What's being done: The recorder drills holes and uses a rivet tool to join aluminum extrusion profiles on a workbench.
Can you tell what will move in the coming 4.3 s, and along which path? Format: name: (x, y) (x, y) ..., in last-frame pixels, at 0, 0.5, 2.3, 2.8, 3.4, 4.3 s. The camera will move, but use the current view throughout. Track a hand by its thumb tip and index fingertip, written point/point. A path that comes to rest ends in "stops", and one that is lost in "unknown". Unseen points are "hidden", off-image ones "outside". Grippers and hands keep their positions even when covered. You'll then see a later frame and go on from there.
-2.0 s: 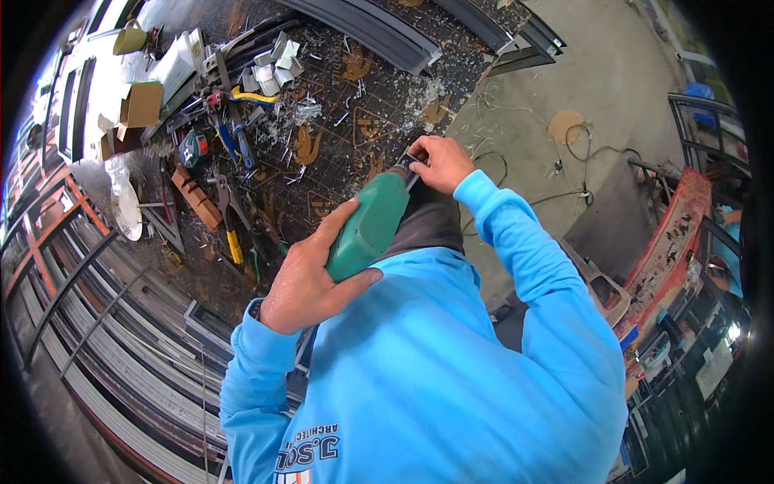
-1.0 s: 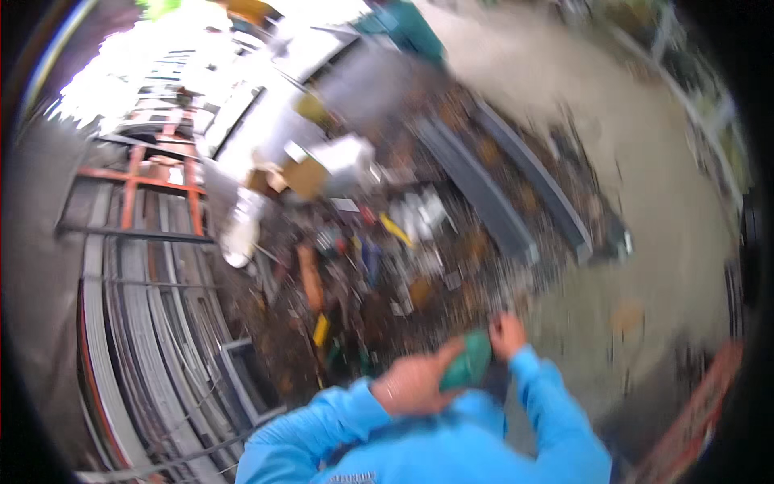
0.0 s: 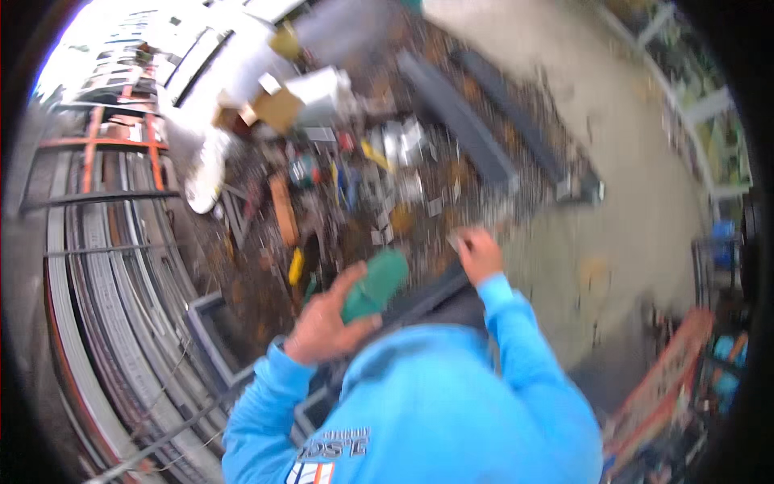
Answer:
green electric drill: (376, 286) (385, 291) (392, 294) (371, 292) (268, 317) (263, 309)
small aluminum angle bracket: (457, 242) (424, 262) stops
left hand: (375, 321)/(362, 266) (383, 319)/(378, 271) (381, 310)/(384, 268) (357, 325)/(364, 278) (277, 348)/(252, 312) (320, 253)/(312, 250)
right hand: (460, 242)/(461, 237) (427, 266)/(426, 258) (424, 262)/(423, 256) (421, 263)/(421, 256) (437, 239)/(442, 224) (411, 224)/(413, 219)

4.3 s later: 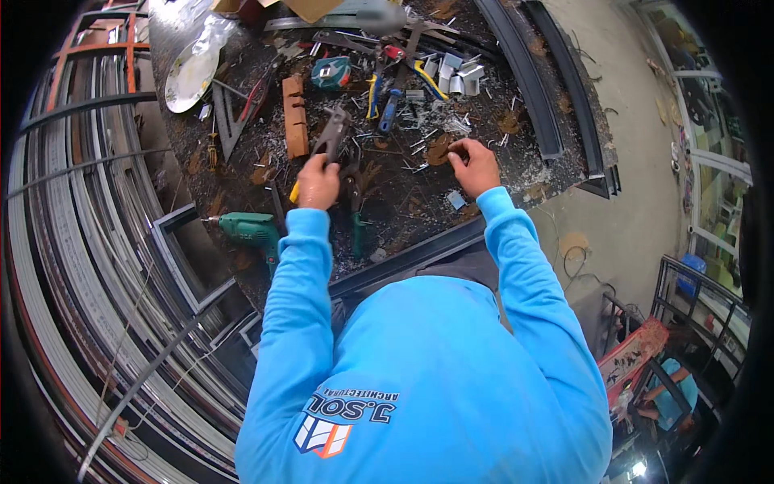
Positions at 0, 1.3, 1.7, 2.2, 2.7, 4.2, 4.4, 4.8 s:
yellow-handled rivet tool: (325, 148) (460, 207) (452, 216) (428, 183) (440, 190) (487, 204) stops
dark gray aluminum profile: (414, 257) (414, 257) (414, 257) (414, 257) (414, 257) (422, 238) (433, 229) (418, 238)
small aluminum angle bracket: (456, 200) (456, 200) (456, 200) (488, 201) (515, 203) (498, 204) hidden hidden
silver blind rivet: (449, 152) (489, 145) (484, 164) (450, 150) hidden hidden hidden hidden
left hand: (337, 163)/(326, 157) (447, 214)/(438, 191) (439, 221)/(428, 197) (433, 189)/(427, 162) (442, 198)/(428, 169) (471, 218)/(473, 202) (468, 213)/(470, 202) (480, 218)/(480, 197)
right hand: (453, 156)/(455, 150) (516, 130)/(490, 145) (505, 149)/(486, 159) (475, 160)/(463, 176) (524, 208)/(525, 205) (499, 214)/(502, 205) (494, 207)/(497, 198) (500, 212)/(503, 204)

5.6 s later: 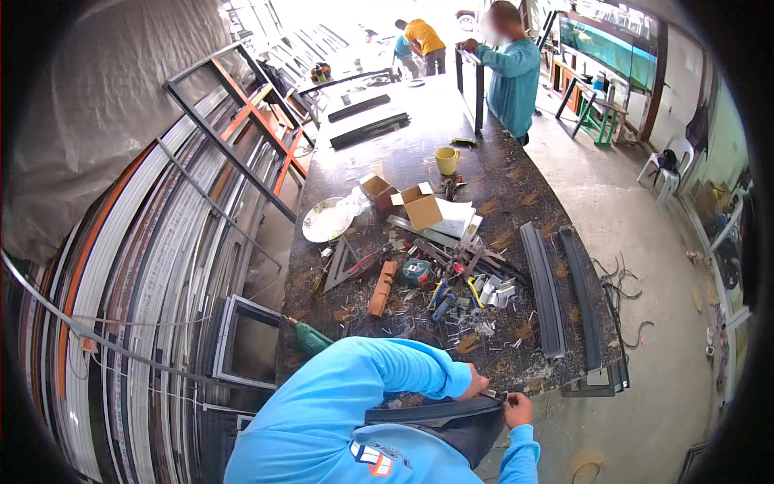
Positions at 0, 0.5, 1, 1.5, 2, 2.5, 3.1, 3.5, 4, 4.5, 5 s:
green electric drill: (311, 338) (311, 338) (311, 338) (311, 338) (311, 338) (309, 343) (426, 378) (486, 408) (495, 412) stops
yellow-handled rivet tool: (487, 393) (480, 393) (482, 389) (387, 337) (436, 343) stops
dark gray aluminum profile: (429, 413) (421, 413) (433, 413) (420, 414) (434, 425) (424, 416) (419, 411) (473, 398) (476, 396) stops
left hand: (467, 397)/(480, 385) (461, 390)/(467, 383) (474, 398)/(473, 381) (364, 351)/(366, 341) (421, 375)/(422, 358) (326, 351)/(287, 337) (398, 397)/(407, 367) (457, 428)/(475, 393) (465, 433)/(484, 395) (464, 433)/(482, 396) (460, 433)/(478, 397)
right hand: (503, 408)/(508, 402) (501, 406)/(506, 400) (502, 405)/(508, 400) (501, 393)/(508, 395) (490, 411)/(514, 410) (484, 408)/(507, 408) (476, 401)/(501, 403) (476, 407)/(498, 404) (481, 401)/(501, 402) stops

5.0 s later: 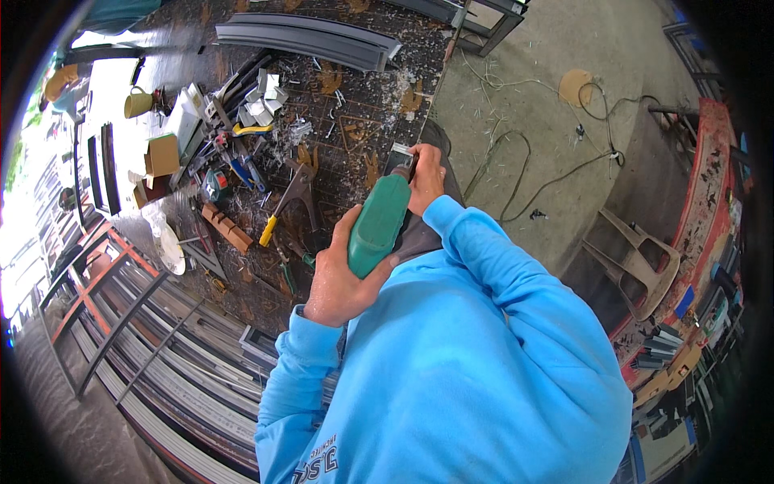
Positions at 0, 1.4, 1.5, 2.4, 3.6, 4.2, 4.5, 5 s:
green electric drill: (379, 224) (270, 308) stops
yellow-handled rivet tool: (291, 197) (291, 197) (291, 197) (283, 264) (367, 180) (390, 177) (378, 187) (376, 190)
dark gray aluminum profile: (395, 163) (373, 252) (373, 252) (373, 252) (373, 252) (368, 258) (365, 248) (365, 248)
left hand: (392, 263)/(361, 208) (301, 303)/(272, 308) (295, 291)/(271, 291) (287, 271)/(279, 265) (372, 199)/(353, 179) (382, 195)/(383, 176) (379, 205)/(366, 184) (381, 216)/(372, 192)
right hand: (391, 176)/(415, 149) (346, 129)/(345, 121) (349, 123)/(351, 114) (292, 157)/(287, 150) (392, 209)/(401, 186) (408, 156)/(394, 170) (399, 157)/(386, 169) (401, 158)/(389, 168)

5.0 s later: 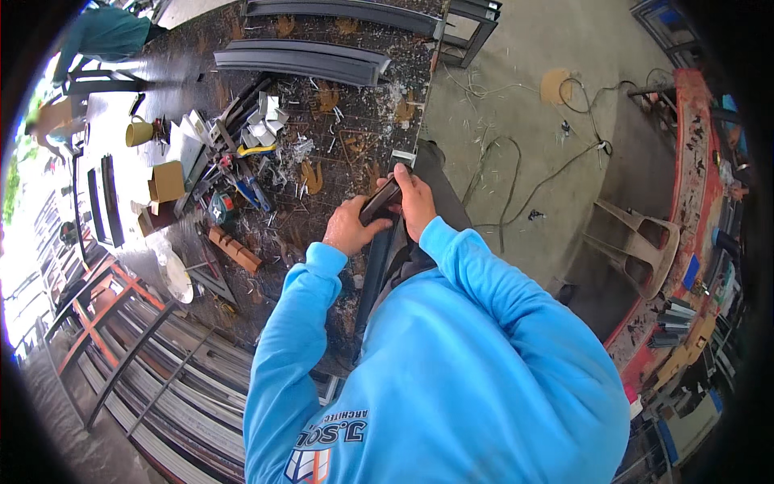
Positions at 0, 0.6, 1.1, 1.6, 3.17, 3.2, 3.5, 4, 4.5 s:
green electric drill: (279, 331) (279, 331) (279, 331) (279, 331) (279, 331) (279, 331) (279, 331) (282, 327) (279, 364)
yellow-handled rivet tool: (380, 201) (382, 195) (382, 201) (309, 229) (308, 179) stops
small aluminum angle bracket: hidden hidden hidden hidden hidden hidden (277, 187) (373, 304) (380, 302)
left hand: (386, 225)/(376, 204) (384, 213)/(371, 204) (394, 228)/(378, 201) (307, 275)/(295, 248) (366, 310)/(360, 317) (357, 311)/(351, 319) (332, 326)/(325, 339) (317, 301)/(291, 331) (295, 348)/(282, 368)
right hand: (401, 167)/(390, 178) (398, 168)/(390, 179) (399, 167)/(391, 178) (324, 180)/(316, 191) (293, 160)/(288, 154) (286, 161)/(282, 152) (279, 178)/(276, 185) (366, 300)/(366, 310) (371, 291)/(376, 299)

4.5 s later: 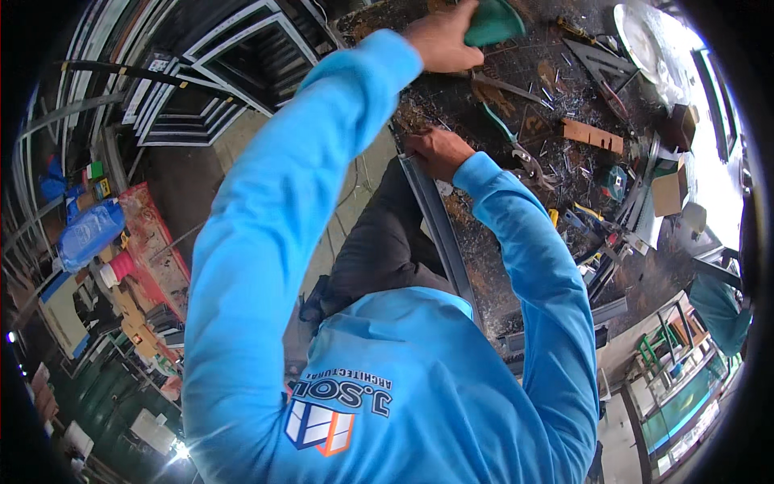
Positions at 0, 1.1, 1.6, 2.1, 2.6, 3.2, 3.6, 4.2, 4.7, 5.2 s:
green electric drill: (493, 22) (360, 223) (375, 216) (393, 216) (388, 213) (400, 184) (450, 162) (471, 151) (459, 164) (453, 165)
small aluminum angle bracket: (404, 150) (407, 157) (404, 159) (402, 158) (402, 159) (442, 147) stops
left hand: (478, 51)/outside (355, 269)/(337, 200) (365, 261)/(349, 193) (382, 256)/(369, 189) (382, 250)/(364, 188) (376, 228)/(366, 156) (421, 199)/(416, 128) (440, 177)/(437, 118) (427, 194)/(429, 136) (422, 196)/(422, 137)
right hand: (423, 157)/(411, 151) (425, 164)/(407, 152) (418, 160)/(405, 155) (415, 162)/(408, 156) (418, 162)/(406, 156) (453, 153)/(453, 146) (457, 150)/(459, 144) (456, 151)/(455, 143) stops

